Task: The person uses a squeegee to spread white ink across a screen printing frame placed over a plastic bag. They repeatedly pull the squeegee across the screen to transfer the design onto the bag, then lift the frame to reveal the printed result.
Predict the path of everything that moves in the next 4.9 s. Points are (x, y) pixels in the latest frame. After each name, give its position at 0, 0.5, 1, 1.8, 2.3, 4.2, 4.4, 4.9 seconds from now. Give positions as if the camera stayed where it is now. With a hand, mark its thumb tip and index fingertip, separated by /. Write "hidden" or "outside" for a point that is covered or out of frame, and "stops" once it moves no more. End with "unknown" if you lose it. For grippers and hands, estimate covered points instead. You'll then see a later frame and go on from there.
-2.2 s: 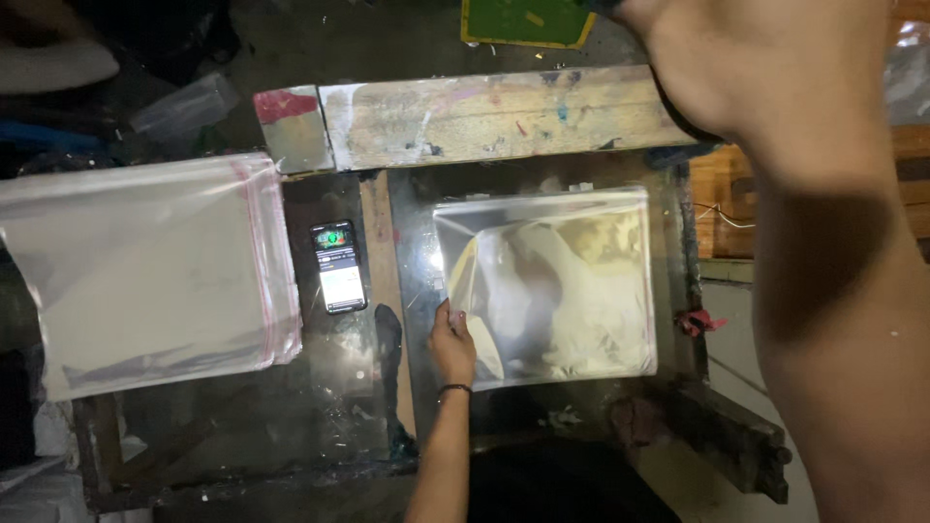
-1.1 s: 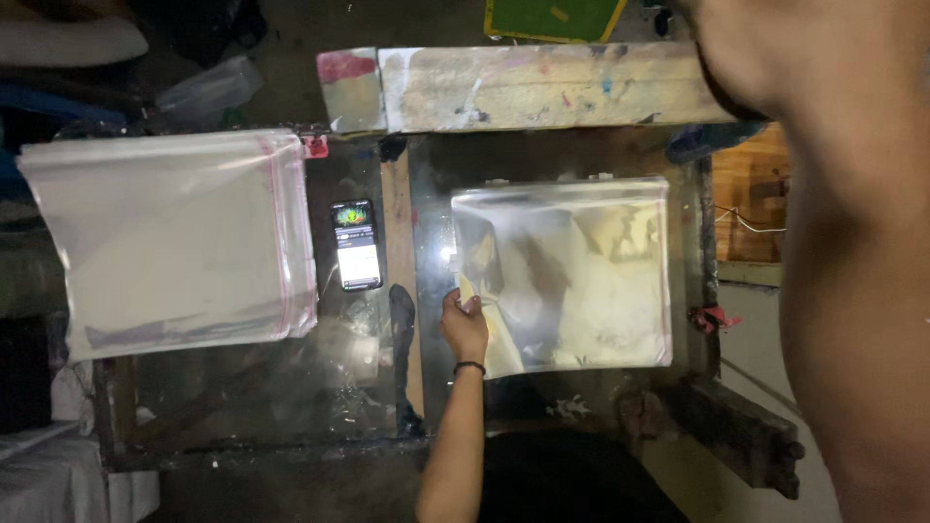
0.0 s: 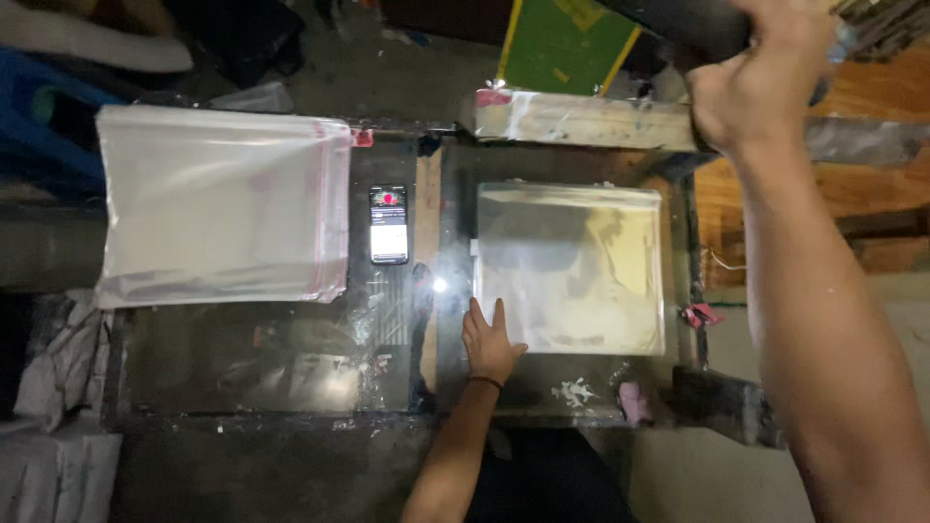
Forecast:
wooden screen printing frame: (639, 123) (611, 158) (560, 243) (554, 245) (554, 238) (595, 190) (568, 241) (551, 245)
black squeegee: (712, 22) (682, 89) (582, 176) (576, 326) (573, 251) hidden (607, 200) (568, 293)
left hand: (526, 351)/(499, 306) (540, 333)/(502, 291) (466, 342)/(469, 364) (462, 350)/(460, 371) (452, 351)/(466, 367) (489, 288)/(489, 281) (469, 347)/(471, 370) (454, 351)/(460, 356)
right hand: (725, 66)/(710, 16) (705, 140)/(688, 74) (573, 191)/(566, 179) (575, 329)/(568, 326) (570, 260)/(569, 253) (620, 124)/(600, 116) (612, 221)/(600, 195) (569, 306)/(555, 296)

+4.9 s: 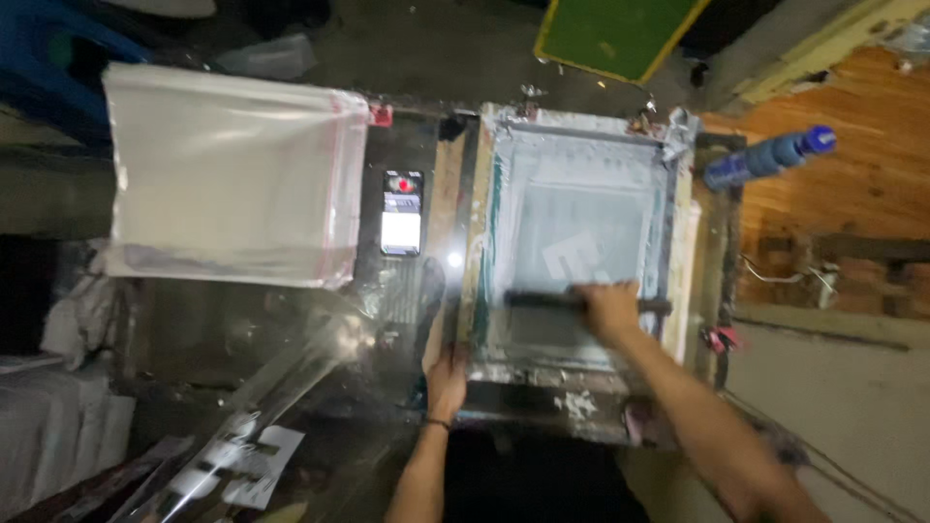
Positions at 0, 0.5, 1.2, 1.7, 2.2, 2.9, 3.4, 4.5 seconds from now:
wooden screen printing frame: (577, 250) (581, 241) (601, 244) (641, 176) (644, 146) (587, 249) stops
black squeegee: (589, 304) (597, 264) (637, 332) (817, 120) (855, 71) (635, 206) (590, 278) (602, 306)
clear plastic bag: hidden hidden hidden (600, 293) (484, 281) (303, 364) (303, 364) hidden
left hand: (461, 354)/(466, 356) (467, 354)/(467, 361) (445, 357)/(463, 336) (520, 323)/(519, 322) (382, 331)/(388, 318) (471, 344)/(472, 366) (467, 345)/(469, 360) (450, 338)/(452, 331)
right hand: (588, 318)/(574, 305) (585, 286)/(597, 273) (638, 336)/(633, 323) (843, 156)/(855, 73) (875, 120)/(891, 71) (635, 229)/(624, 195) (585, 294)/(567, 272) (598, 324)/(584, 296)

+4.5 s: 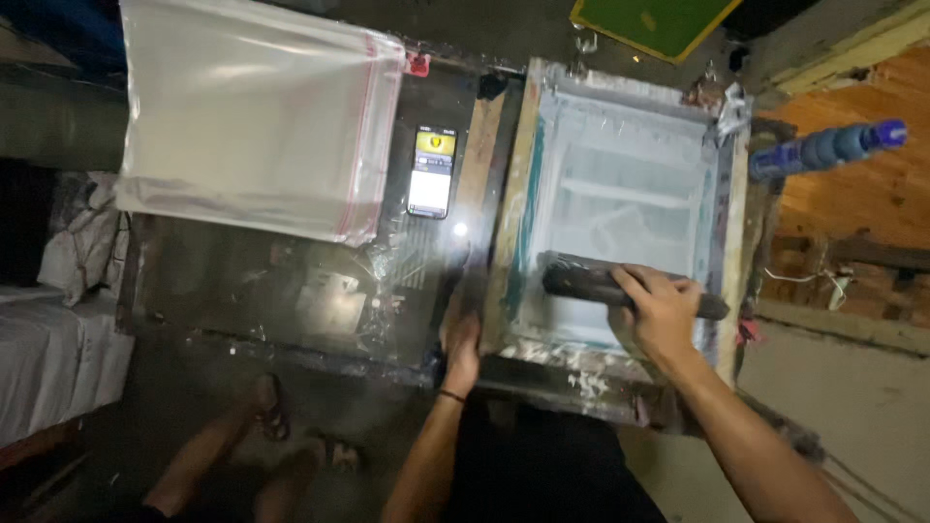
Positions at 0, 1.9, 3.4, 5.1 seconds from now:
wooden screen printing frame: (622, 225) (641, 216) (613, 214) hidden
black squeegee: (635, 291) (743, 169) (630, 228) hidden
left hand: (473, 310)/(472, 303) (514, 324)/(505, 315) (481, 318)/(483, 305) (565, 313)/(568, 301)
right hand: (628, 309)/(618, 278) (704, 202)/(706, 168) (618, 253)/(618, 230) unknown

